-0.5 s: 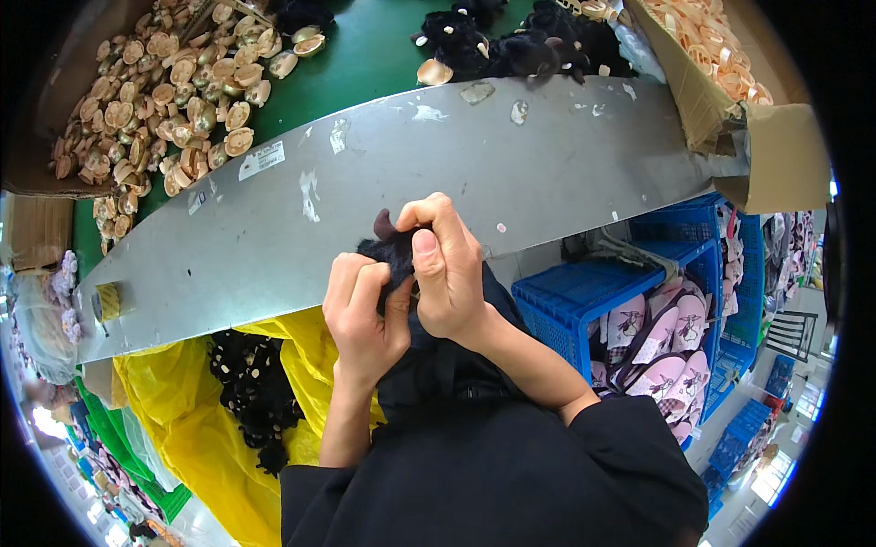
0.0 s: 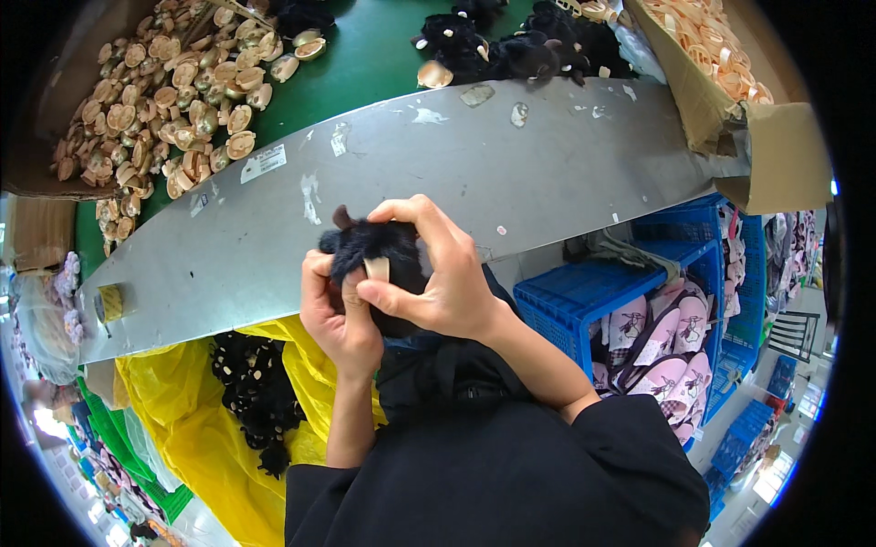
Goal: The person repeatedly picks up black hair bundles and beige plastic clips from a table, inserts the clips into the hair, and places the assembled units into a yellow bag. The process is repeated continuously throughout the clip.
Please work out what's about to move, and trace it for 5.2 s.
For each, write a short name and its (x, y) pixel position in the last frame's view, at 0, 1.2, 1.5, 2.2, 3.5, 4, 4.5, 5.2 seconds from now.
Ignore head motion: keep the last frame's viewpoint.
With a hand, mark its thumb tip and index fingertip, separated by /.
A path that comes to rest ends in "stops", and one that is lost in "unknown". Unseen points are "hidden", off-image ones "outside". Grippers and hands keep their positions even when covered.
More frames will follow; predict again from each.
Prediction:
black plush hair bundle with beige insert: (375, 268) (382, 241) (254, 308) hidden hidden hidden hidden hidden
round beige and gold plastic clip: hidden hidden hidden hidden (163, 173) (368, 210) (405, 214) (436, 237)
left hand: (360, 267)/(354, 273) (358, 261)/(349, 231) (218, 329)/(205, 309) (189, 173)/(170, 182) (157, 166)/(160, 172) (349, 192)/(374, 214) (389, 206)/(396, 205) (426, 234)/(415, 243)
right hand: (364, 285)/(383, 220) (404, 271)/(393, 240) (473, 218)/(459, 206) (509, 194)/(501, 191) (496, 195)/(491, 194) (425, 231)/(422, 202) (421, 233)/(411, 200) (425, 245)/(425, 210)

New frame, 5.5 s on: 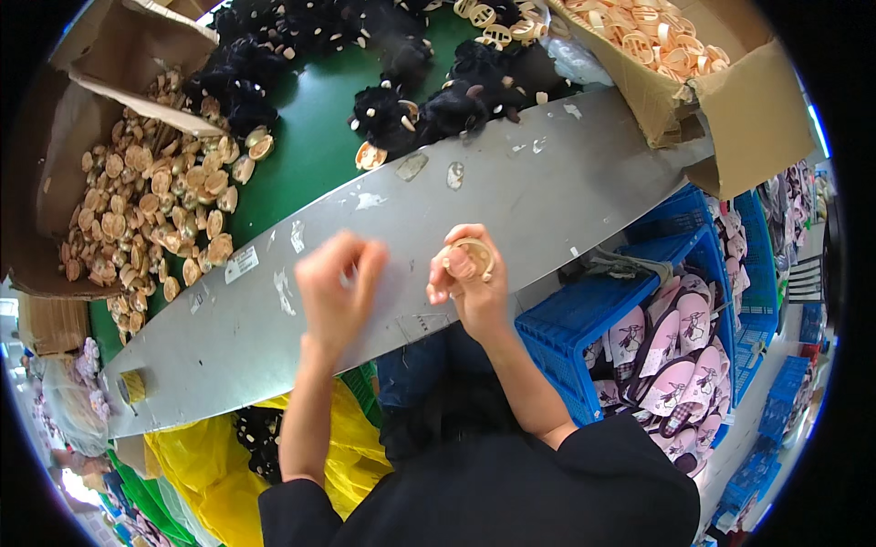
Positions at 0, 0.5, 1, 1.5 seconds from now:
round beige and gold plastic clip: (468, 258) (518, 272) (504, 293) hidden
black plush hair bundle: (385, 119) (385, 119) (368, 105) (337, 338)
left hand: (375, 245)/(370, 252) (343, 101)/(333, 105) (342, 105)/(343, 82) (324, 302)/(304, 288)
right hand: (454, 255)/(443, 245) (511, 254)/(500, 255) (506, 268)/(493, 282) (372, 342)/(363, 299)

